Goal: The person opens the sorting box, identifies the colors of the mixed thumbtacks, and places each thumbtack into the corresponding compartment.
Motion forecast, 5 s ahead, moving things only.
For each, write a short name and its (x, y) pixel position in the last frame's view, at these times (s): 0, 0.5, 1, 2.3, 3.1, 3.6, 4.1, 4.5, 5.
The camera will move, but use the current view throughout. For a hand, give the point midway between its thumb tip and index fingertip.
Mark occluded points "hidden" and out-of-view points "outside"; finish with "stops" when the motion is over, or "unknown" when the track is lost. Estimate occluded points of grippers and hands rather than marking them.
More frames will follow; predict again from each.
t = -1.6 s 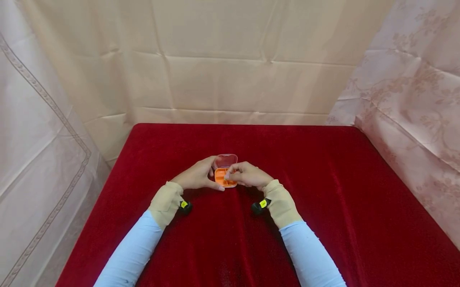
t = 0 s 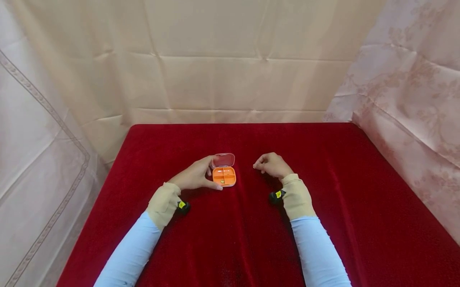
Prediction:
small gold thumbtack: (254, 167) (256, 160) (257, 157) (253, 159) (250, 162) (247, 163) (242, 165) (237, 169) (234, 171)
right hand: (256, 166) (258, 160) (259, 158) (255, 158) (251, 161) (249, 162) (243, 165) (239, 168) (236, 171)

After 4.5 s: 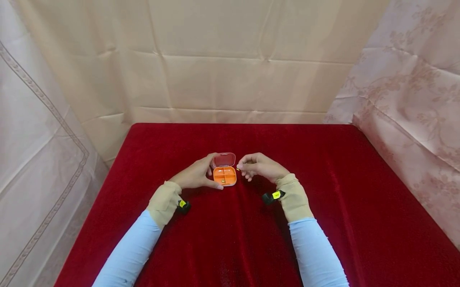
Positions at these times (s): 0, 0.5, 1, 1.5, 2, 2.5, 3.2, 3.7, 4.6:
small gold thumbtack: (238, 169) (235, 171) (234, 172) (232, 175) (231, 177) (231, 178) stops
right hand: (240, 168) (237, 171) (235, 172) (233, 175) (233, 176) (233, 177) (238, 158) (233, 157) (236, 168)

